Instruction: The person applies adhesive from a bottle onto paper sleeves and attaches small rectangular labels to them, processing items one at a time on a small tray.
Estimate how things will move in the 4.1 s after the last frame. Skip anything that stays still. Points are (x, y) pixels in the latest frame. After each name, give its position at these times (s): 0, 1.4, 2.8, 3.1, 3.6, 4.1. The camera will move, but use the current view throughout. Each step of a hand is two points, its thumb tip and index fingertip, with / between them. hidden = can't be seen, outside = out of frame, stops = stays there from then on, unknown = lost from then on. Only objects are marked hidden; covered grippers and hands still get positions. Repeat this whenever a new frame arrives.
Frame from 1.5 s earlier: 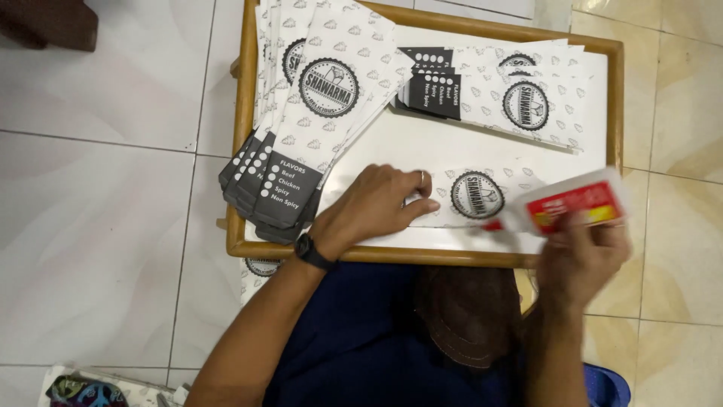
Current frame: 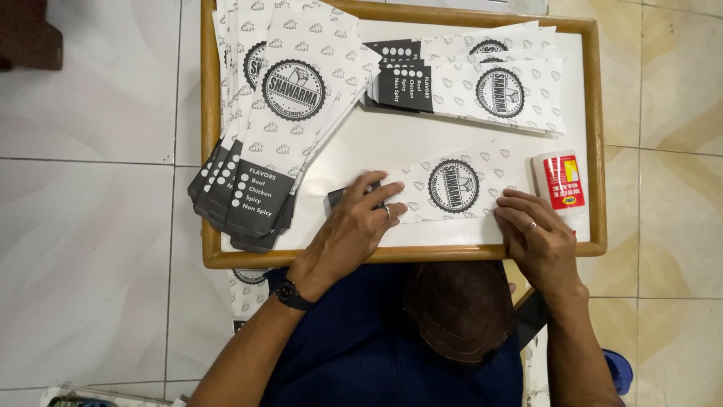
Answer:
white glue bottle with red label: (560, 184) (560, 184) (560, 184) (560, 184) (571, 194) (575, 219)
printed shawarma paper sleeve: (435, 189) (433, 191) (278, 53) (275, 102) (274, 111) (274, 111)
printed shawarma paper sleeve: (476, 90) (476, 90) (465, 107) (423, 184) (429, 186) (433, 189)
left hand: (396, 217)/(401, 209) (390, 220)/(380, 207) (215, 143)/(223, 106) (299, 161)/(260, 132) (386, 216)/(380, 210) (385, 178)/(373, 192)
right hand: (493, 213)/(489, 212) (489, 236)/(494, 213) (485, 139)/(478, 121) (445, 216)/(436, 190) (551, 202)/(570, 187) (567, 221)/(596, 210)

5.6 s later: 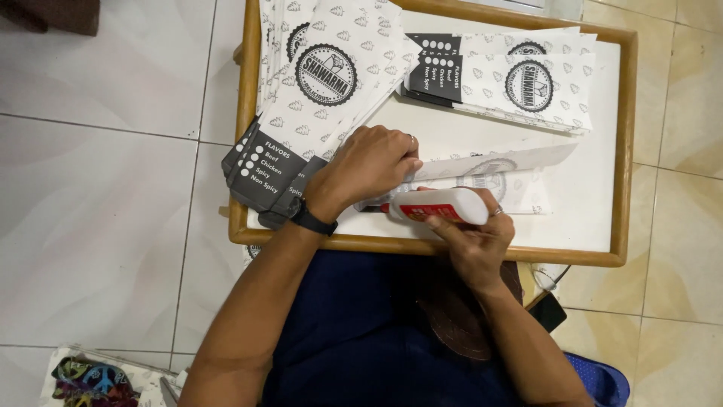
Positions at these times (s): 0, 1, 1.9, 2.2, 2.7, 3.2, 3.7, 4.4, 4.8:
white glue bottle with red label: (435, 207) (589, 240) (597, 208) (623, 193) stops
printed shawarma paper sleeve: (463, 176) (458, 183) (450, 190) (449, 182) (449, 180) (450, 182) (453, 184) (448, 193) (446, 193)
left hand: (414, 162)/(407, 166) (410, 234)/(420, 206) (401, 211)/(403, 214) (415, 217)/(413, 212) (414, 211)/(411, 212) (425, 228)/(430, 213) (433, 249)/(435, 212) (390, 220)/(376, 208) (436, 207)/(432, 175)
right hand: (426, 218)/(448, 207) (600, 231)/(596, 210) (576, 201)/(607, 185) (516, 215)/(510, 209) (514, 208)/(512, 206) (503, 224)/(504, 208) (530, 214)/(539, 213) (472, 231)/(483, 165) (469, 229)/(483, 163)

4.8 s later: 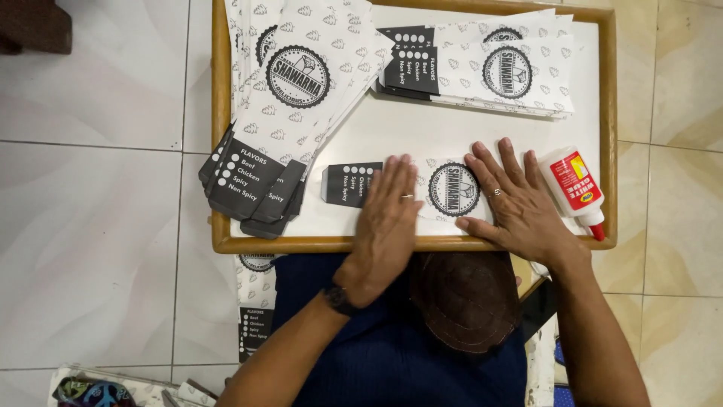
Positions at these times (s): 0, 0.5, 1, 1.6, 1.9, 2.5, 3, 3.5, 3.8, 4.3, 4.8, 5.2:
white glue bottle with red label: (575, 187) (575, 187) (575, 187) (575, 187) (575, 187) (575, 177) (638, 212) (593, 216) (560, 215) (563, 214) (427, 208) (445, 198)
printed shawarma paper sleeve: (432, 189) (431, 187) (435, 184) (284, 37) (292, 93) stops
printed shawarma paper sleeve: (482, 71) (482, 71) (482, 71) (482, 71) (484, 85) (426, 190) (437, 179) (440, 181) (441, 178) (439, 178) (441, 170) (437, 170)
left hand: (420, 204)/(414, 172) (329, 222)/(360, 165) (381, 194)/(373, 156) (185, 129)/(184, 84) (295, 163)/(286, 143) (411, 222)/(412, 199) (423, 197)/(412, 194) (420, 163)/(414, 166) (421, 160)/(405, 167) (421, 157)/(404, 167) (419, 152)/(411, 160) (424, 158)/(412, 168)
right hand: (456, 224)/(466, 156) (503, 224)/(499, 158) (535, 142)/(532, 124) (515, 131)/(509, 114) (503, 119)/(488, 107) (564, 190)/(597, 154) (619, 213)/(662, 220) (579, 214)/(621, 228) (547, 219)/(580, 220) (554, 213)/(582, 217) (420, 219)/(444, 203) (438, 210)/(468, 191)

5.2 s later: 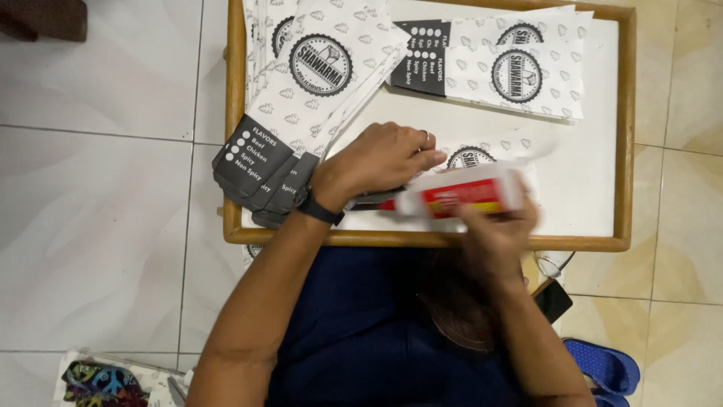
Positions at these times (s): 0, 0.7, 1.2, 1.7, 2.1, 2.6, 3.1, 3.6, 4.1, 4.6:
white glue bottle with red label: (458, 196) (585, 178) stops
printed shawarma paper sleeve: (450, 167) (449, 175) (449, 176) (450, 175) (449, 176) (451, 173) (448, 175) (444, 168) (443, 176) (416, 129)
left hand: (438, 155)/(424, 165) (416, 207)/(423, 204) (421, 208)/(415, 207) (394, 212)/(412, 201) (381, 209)/(387, 205) (403, 232)/(388, 207) (402, 229)/(385, 208) (391, 200)/(379, 159) (391, 208)/(374, 163) (349, 164)/(338, 168)
right hand: (450, 208)/(480, 189) (478, 214)/(474, 209) (495, 204)/(489, 201) (497, 225)/(492, 196) (508, 217)/(503, 195) (433, 242)/(431, 199) (526, 199)/(531, 203) (487, 142)/(497, 125) (498, 201)/(497, 186) (524, 116)/(519, 97)

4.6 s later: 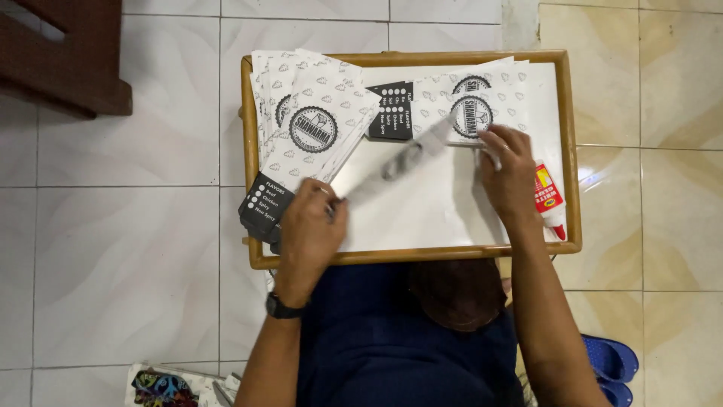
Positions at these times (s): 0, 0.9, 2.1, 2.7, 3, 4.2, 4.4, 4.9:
white glue bottle with red label: (547, 194) (545, 191) (548, 196) (548, 196) (548, 196) (598, 200) (577, 209) (561, 214)
printed shawarma paper sleeve: (393, 170) (308, 138) stops
printed shawarma paper sleeve: (454, 116) (434, 192) stops
left hand: (341, 202)/(334, 206) (394, 222)/(394, 204) (406, 219)/(404, 208) (405, 218)/(403, 207) (405, 218)/(403, 207) (397, 197)/(393, 197) (402, 190)/(394, 193) (395, 190)/(390, 191)
right hand: (484, 149)/(477, 136) (540, 201)/(578, 170) (521, 328)/(540, 334) (512, 313)/(540, 329) (510, 305)/(546, 321) (570, 205)/(600, 192) (550, 209)/(580, 198) (550, 214)/(584, 213)

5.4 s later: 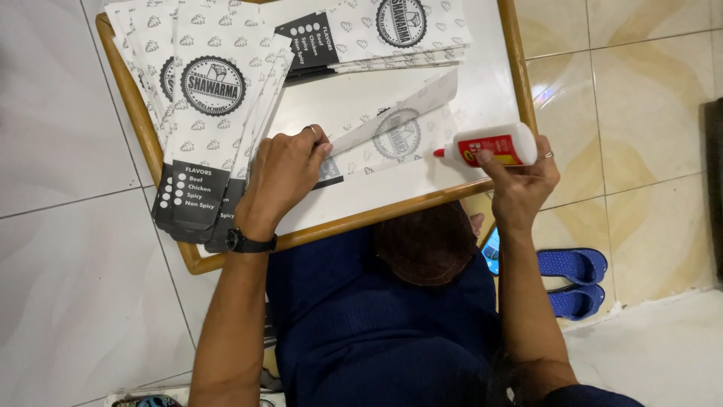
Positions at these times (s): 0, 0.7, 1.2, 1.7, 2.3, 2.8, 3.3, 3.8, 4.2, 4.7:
white glue bottle with red label: (490, 148) (491, 149) (370, 172) (421, 157) (497, 168) (491, 105) (489, 114) stops
left hand: (324, 147)/(323, 149) (323, 142)/(321, 148) (325, 139)/(322, 147) (340, 185)/(340, 166) (340, 196)/(347, 181) (338, 182)/(334, 184) (341, 181)/(343, 181) (340, 181)/(343, 181) (340, 180)/(343, 179) (371, 174)/(369, 177)
right hand: (477, 150)/(508, 142) (481, 152)/(513, 143) (362, 182)/(383, 166) (435, 156)/(439, 138) (517, 159)/(503, 140) (494, 107)/(506, 75) (426, 157)/(421, 158) (425, 153)/(424, 156) (428, 154)/(426, 157) (406, 163)/(408, 166)

